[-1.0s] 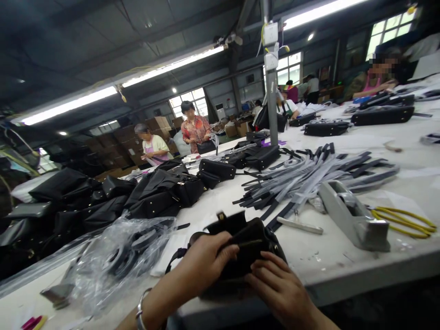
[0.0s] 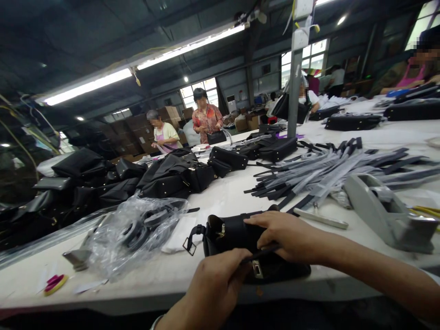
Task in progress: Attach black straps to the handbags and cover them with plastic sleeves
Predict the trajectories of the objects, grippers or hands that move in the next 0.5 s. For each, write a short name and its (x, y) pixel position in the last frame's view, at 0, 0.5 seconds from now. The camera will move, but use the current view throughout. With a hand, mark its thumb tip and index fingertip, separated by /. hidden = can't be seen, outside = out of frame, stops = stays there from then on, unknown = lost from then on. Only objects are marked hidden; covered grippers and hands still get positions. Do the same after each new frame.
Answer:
black strap with plastic sleeve: (258, 254) (217, 267)
left hand: (247, 263)/(255, 262) (270, 222)/(270, 236)
right hand: (268, 246)/(257, 253) (288, 231)/(278, 213)

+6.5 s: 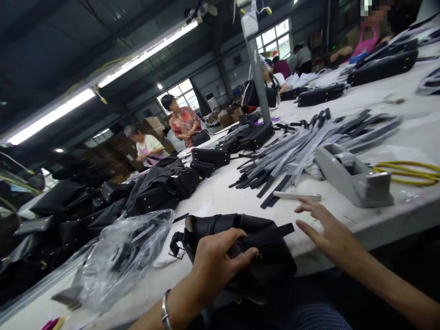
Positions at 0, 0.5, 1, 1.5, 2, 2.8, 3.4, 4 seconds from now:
black handbag: (247, 252) (243, 254) (247, 259) (250, 260) (251, 260) (249, 260) (234, 261) (229, 265)
black strap with plastic sleeve: (265, 237) (244, 242) (246, 245) (250, 248) (249, 245) (255, 248) (245, 255) (253, 283)
tape-wrapped metal wrench: (297, 195) (297, 195) (297, 195) (297, 195) (297, 195) (299, 217) (303, 257) (312, 282)
left hand: (253, 250)/(248, 239) (250, 243)/(241, 242) (256, 250)/(245, 248) (259, 251)/(244, 251) (254, 251)/(242, 250) (252, 253)/(244, 253) (254, 259)/(246, 256) (263, 282)/(258, 279)
right hand: (295, 221)/(292, 214) (262, 243)/(261, 240) (259, 246)/(257, 247) (261, 247)/(262, 249) (258, 247)/(262, 251) unknown

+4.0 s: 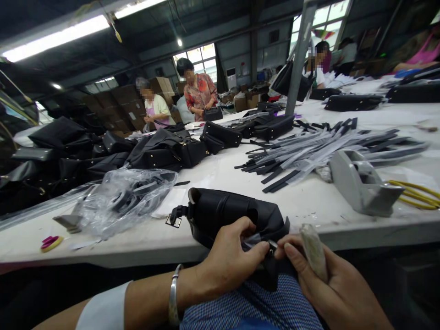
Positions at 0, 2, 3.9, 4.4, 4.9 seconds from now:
black handbag: (237, 225) (245, 224) (204, 244) stops
black strap with plastic sleeve: (254, 243) (245, 221) (204, 200) (152, 198) (174, 188)
tape-wrapped metal wrench: (313, 251) hidden (287, 204) stops
left hand: (265, 244)/(260, 241) (262, 224)/(257, 232) (115, 200)/(136, 215) (121, 175)/(149, 177) (133, 167)/(140, 145)

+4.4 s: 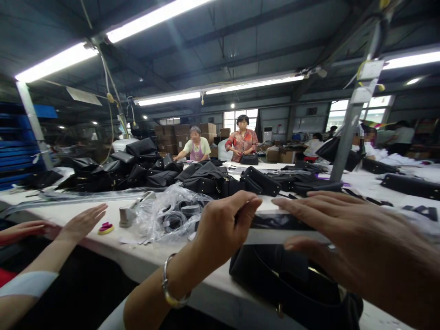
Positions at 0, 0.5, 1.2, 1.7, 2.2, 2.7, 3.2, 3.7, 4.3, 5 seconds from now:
black handbag: (296, 286) (296, 286) (295, 275) (291, 271) (293, 270) (297, 279) (297, 280) (296, 286) (299, 285) (293, 279)
black strap with plastic sleeve: (272, 223) (273, 220) (294, 175) (265, 213) (263, 212) (274, 208) (286, 216) (357, 207) (345, 216) (335, 216)
left hand: (259, 202)/(260, 207) (248, 197)/(253, 183) (233, 233)/(236, 229) (224, 206)/(223, 198) (255, 213)/(254, 202) (290, 225)/(290, 222) (300, 227)/(298, 224) (308, 237)/(300, 231) (309, 240)/(301, 235) (305, 236)/(300, 238)
right hand: (284, 240)/(274, 204) (290, 224)/(288, 217) (291, 174)/(290, 178) (270, 215)/(276, 227) (269, 210)/(270, 220) (273, 209)/(265, 202) (283, 218)/(276, 204) (387, 183)/(382, 185) (320, 216)/(316, 213) (314, 220)/(306, 216)

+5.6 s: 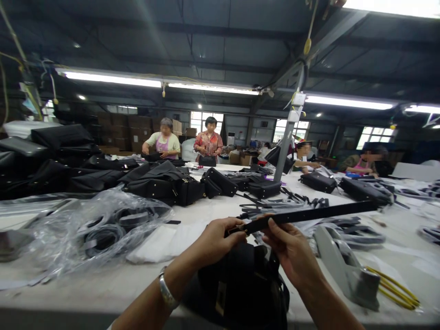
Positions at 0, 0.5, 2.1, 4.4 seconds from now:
black strap with plastic sleeve: (296, 217) (283, 217) (277, 220) (238, 232)
left hand: (247, 235)/(249, 238) (248, 229)/(253, 234) (242, 233)/(250, 228) (234, 241)/(231, 228)
right hand: (266, 220)/(266, 216) (268, 220)/(270, 216) (253, 222)/(249, 219) (243, 225)/(257, 235)

